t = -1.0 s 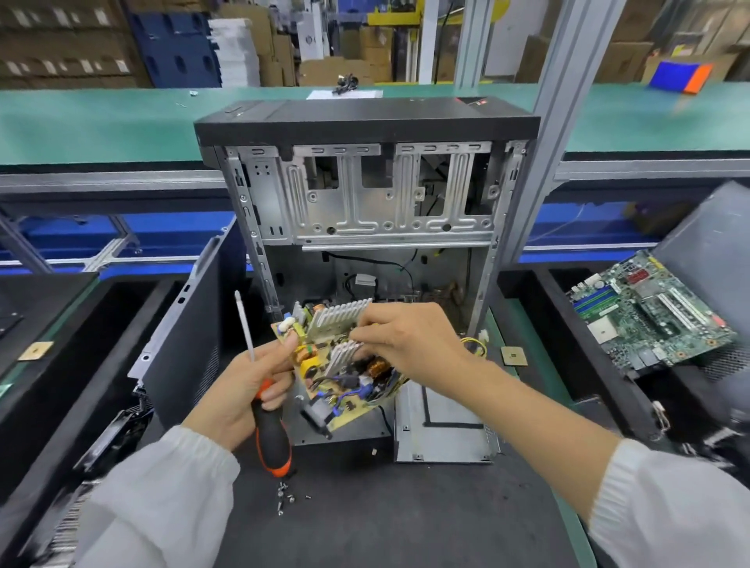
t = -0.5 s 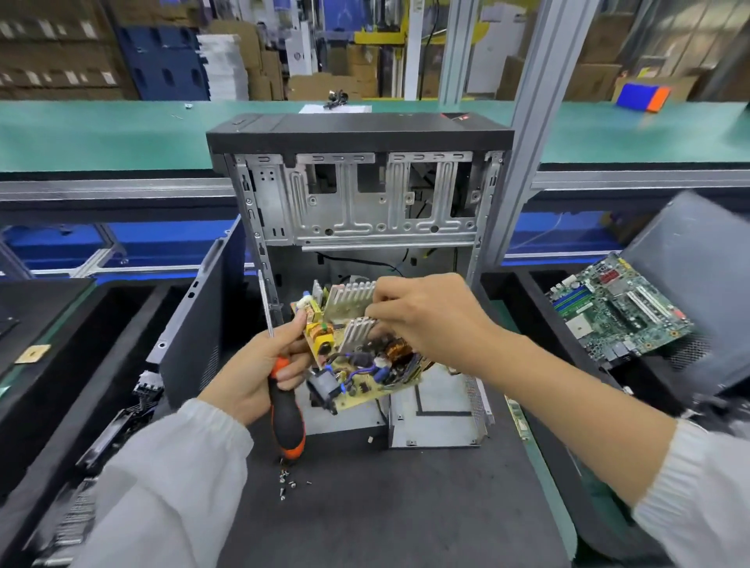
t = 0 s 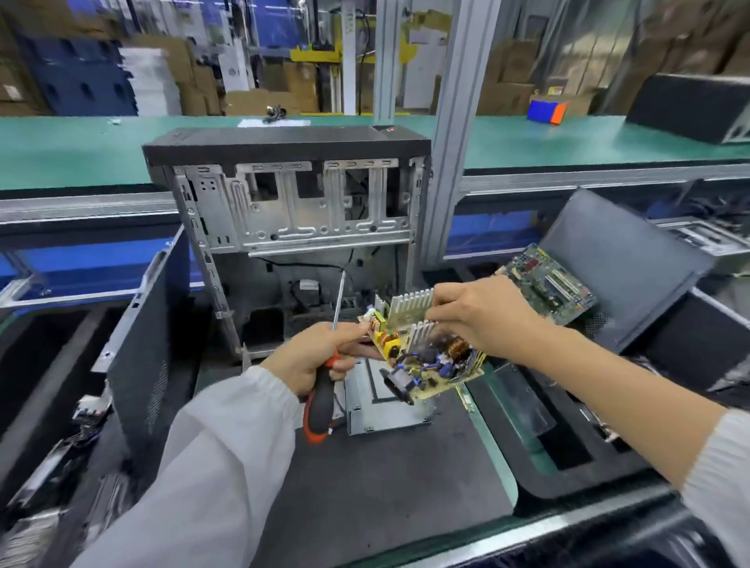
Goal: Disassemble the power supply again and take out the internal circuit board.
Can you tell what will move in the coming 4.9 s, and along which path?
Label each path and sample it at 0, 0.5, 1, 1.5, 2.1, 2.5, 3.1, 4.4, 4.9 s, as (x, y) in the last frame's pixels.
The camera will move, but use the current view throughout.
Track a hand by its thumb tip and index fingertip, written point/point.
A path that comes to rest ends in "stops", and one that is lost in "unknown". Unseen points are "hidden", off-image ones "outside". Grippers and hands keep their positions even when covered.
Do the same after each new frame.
power supply circuit board with wires: (424, 349) (416, 455) (420, 463) (408, 459) (408, 471) (409, 473) (407, 475) (433, 465) (432, 456)
orange and black screwdriver: (323, 386) (336, 372) (341, 376) (311, 384) (340, 444) (336, 446) (340, 443) (373, 489) (374, 489)
metal power supply base tray: (384, 401) (389, 371) (390, 373) (389, 366) stops
left hand: (371, 325)/(372, 343) (343, 386)/(338, 393) (375, 398)/(341, 367) (364, 393)/(343, 376) (423, 441)/(384, 428) (412, 467)/(378, 425) (407, 459)/(390, 415) (429, 436)/(381, 419) (443, 436)/(386, 427)
right hand: (432, 322)/(442, 328) (445, 442)/(441, 446) (449, 461)/(446, 457) (437, 461)/(434, 459) (469, 387)/(505, 388) (449, 388)/(455, 383) (453, 399)/(439, 385) (440, 372)/(459, 344) (437, 368)/(437, 362)

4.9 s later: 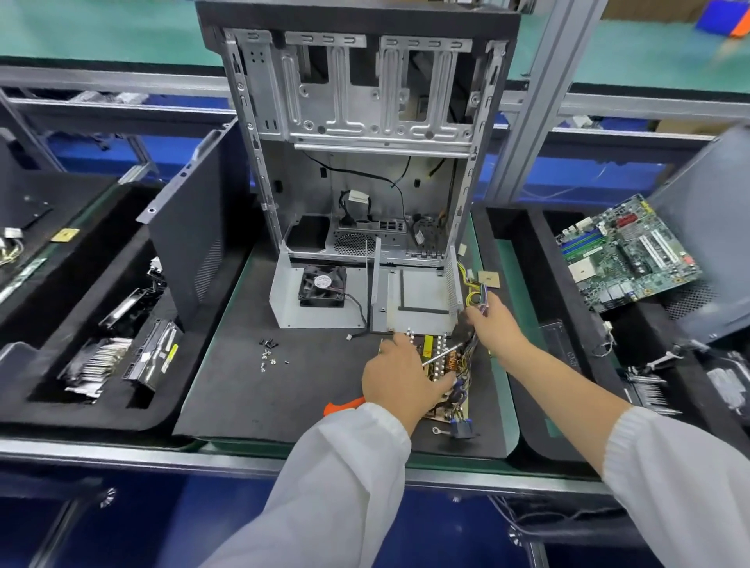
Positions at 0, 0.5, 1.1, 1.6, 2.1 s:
power supply circuit board with wires: (439, 386) (421, 375) (421, 375) (421, 375) hidden
orange and black screwdriver: (373, 396) (313, 346) (252, 372) outside outside
left hand: (453, 369)/(399, 346) (300, 283)/(331, 307) (267, 346)/(276, 355) outside outside
right hand: (469, 306)/(472, 301) (357, 313)/(355, 298) (247, 389)/(246, 364) outside outside

